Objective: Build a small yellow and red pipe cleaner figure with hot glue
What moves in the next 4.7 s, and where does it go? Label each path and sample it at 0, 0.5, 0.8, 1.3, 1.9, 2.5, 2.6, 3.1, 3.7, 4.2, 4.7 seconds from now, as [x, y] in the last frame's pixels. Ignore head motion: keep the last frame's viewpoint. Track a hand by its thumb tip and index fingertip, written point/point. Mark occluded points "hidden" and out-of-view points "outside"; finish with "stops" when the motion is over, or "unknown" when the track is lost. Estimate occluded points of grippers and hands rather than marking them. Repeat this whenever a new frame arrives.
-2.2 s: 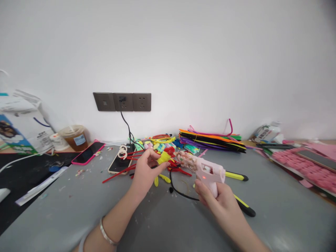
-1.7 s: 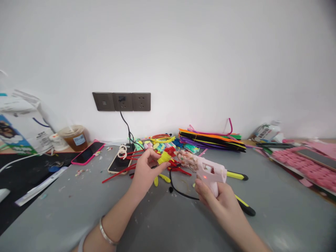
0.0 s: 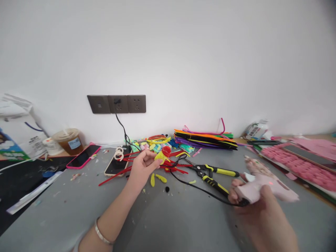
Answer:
pink hot glue gun: [265, 183] [261, 178] [264, 181] [260, 183] stops
yellow and red pipe cleaner figure: [162, 155] [164, 157] [162, 154] [159, 154] [160, 154] [159, 153] [159, 154] [158, 154] [163, 160] stops
left hand: [164, 160]/[156, 159] [165, 161]/[157, 160] [163, 159]/[155, 158] [162, 159]/[152, 159] [164, 159]/[153, 154] [164, 157]/[155, 153] [164, 157]/[155, 152] [163, 157]/[156, 151] [170, 166]/[160, 163] [172, 169]/[162, 166] [171, 167]/[165, 162]
right hand: [255, 178]/[244, 179] [248, 175]/[247, 182] [252, 187]/[262, 202] [186, 173]/[184, 178] [169, 170]/[168, 169] [172, 158]/[170, 154] [174, 155]/[170, 154] [178, 150]/[173, 146] [176, 153]/[176, 154] [173, 155]/[176, 157] [176, 152]/[174, 152]

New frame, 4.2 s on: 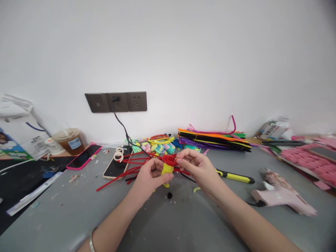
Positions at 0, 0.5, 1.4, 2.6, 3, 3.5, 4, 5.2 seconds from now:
yellow and red pipe cleaner figure: [167, 166] [167, 164] [152, 163] [144, 160] [143, 161] [152, 159] [161, 163] [166, 165]
small red pipe cleaner coil: [176, 160] [178, 159] [174, 165] [173, 164] [173, 163] [181, 153] [176, 160] [175, 161]
left hand: [175, 175]/[164, 170] [173, 172]/[167, 165] [168, 165]/[162, 167] [161, 158]/[152, 167] [159, 157]/[152, 166] [165, 160]/[158, 164] [171, 165]/[167, 170] [174, 168]/[175, 167]
right hand: [176, 158]/[179, 160] [179, 156]/[177, 155] [173, 166]/[171, 160] [171, 162]/[174, 163] [171, 160]/[174, 161] [180, 153]/[181, 153] [176, 159]/[178, 158] [175, 160]/[178, 160]

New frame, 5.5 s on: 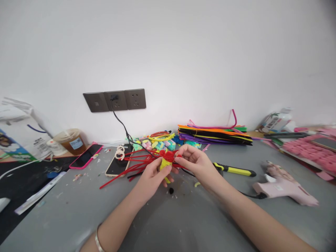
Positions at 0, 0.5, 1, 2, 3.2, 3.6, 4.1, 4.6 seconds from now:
yellow and red pipe cleaner figure: [166, 162] [167, 163] [167, 163] [167, 161] [150, 152] [154, 154] [163, 159] [165, 161]
small red pipe cleaner coil: [175, 157] [175, 157] [175, 157] [176, 155] [155, 143] [160, 146] [170, 154] [175, 157]
left hand: [175, 164]/[176, 165] [176, 165]/[177, 166] [177, 166]/[176, 161] [175, 165]/[174, 164] [155, 153]/[158, 153] [158, 156]/[162, 157] [167, 162]/[170, 164] [171, 164]/[172, 162]
right hand: [175, 157]/[179, 157] [174, 157]/[180, 157] [174, 157]/[180, 158] [176, 154]/[178, 153] [249, 121]/[245, 143] [193, 139]/[190, 142] [184, 147]/[185, 158] [173, 159]/[176, 161]

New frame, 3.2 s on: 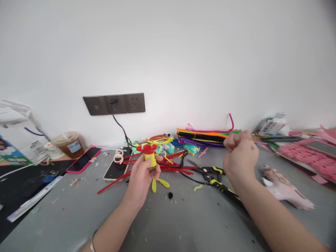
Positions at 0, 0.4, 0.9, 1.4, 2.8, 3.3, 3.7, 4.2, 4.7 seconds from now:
yellow and red pipe cleaner figure: [150, 156] [153, 158] [163, 163] [164, 165] [166, 168] stops
small red pipe cleaner coil: [154, 147] [160, 150] [170, 158] [174, 161] [177, 165] stops
left hand: [154, 157]/[157, 157] [158, 160]/[161, 161] [166, 166]/[169, 168] [170, 168]/[172, 166] [174, 170]/[172, 164] [175, 171]/[172, 164] [166, 164]/[172, 166] stops
right hand: [245, 125]/[243, 147] [192, 143]/[189, 146] [183, 151]/[185, 162] [173, 163]/[176, 165] [174, 164]/[181, 170] [175, 164]/[182, 170] [175, 164]/[181, 170] [174, 167]/[179, 172] [176, 167]/[179, 172]

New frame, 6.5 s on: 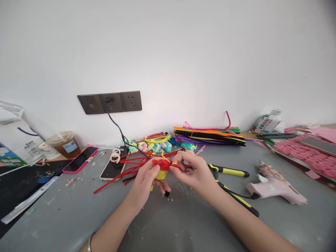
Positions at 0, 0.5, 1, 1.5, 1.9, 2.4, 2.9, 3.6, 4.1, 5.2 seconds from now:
yellow and red pipe cleaner figure: [163, 169] [163, 169] [163, 169] [162, 169] [163, 167] [164, 164] [167, 164] [174, 156] [184, 148] [171, 157]
small red pipe cleaner coil: [174, 166] [174, 166] [174, 167] [174, 165] [175, 162] [176, 159] [180, 158] [178, 146] [187, 136] hidden
left hand: [161, 163]/[169, 165] [161, 163]/[169, 167] [161, 163]/[169, 166] [159, 163]/[170, 167] [158, 158]/[170, 164] [159, 156]/[171, 161] [160, 158]/[173, 162] [155, 155]/[157, 156] [156, 155]/[151, 166] [177, 180]/[172, 182]
right hand: [172, 165]/[177, 171] [172, 165]/[177, 172] [172, 165]/[177, 172] [173, 164]/[177, 170] [172, 161]/[176, 166] [166, 165]/[171, 159] [166, 165]/[173, 147] [176, 152]/[177, 140] [181, 145]/[180, 145] [173, 152]/[170, 148]

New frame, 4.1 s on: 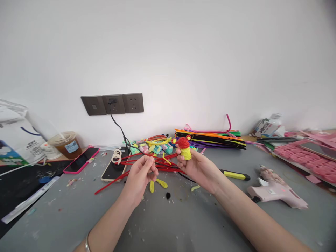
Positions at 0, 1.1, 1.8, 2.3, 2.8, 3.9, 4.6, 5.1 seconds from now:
pink hot glue gun: [277, 190] [277, 190] [277, 190] [277, 190] [277, 190] [277, 190] [277, 190] [279, 182]
yellow and red pipe cleaner figure: [185, 150] [173, 159] [172, 160] [182, 153] [191, 147] [166, 166] [158, 158] [157, 158]
small red pipe cleaner coil: [188, 138] hidden hidden hidden hidden hidden [159, 143] [163, 148]
left hand: [158, 157]/[153, 167] [179, 182]/[173, 184] [154, 157]/[151, 175] [138, 147]/[134, 166] [121, 147]/[121, 158] [170, 172]/[167, 160] [160, 161]/[160, 159] [157, 159]/[160, 157]
right hand: [182, 147]/[181, 147] [175, 154]/[171, 150] [173, 156]/[173, 154] [181, 147]/[178, 148] [190, 145]/[187, 143] [170, 162]/[167, 156] [188, 151]/[187, 147] unknown

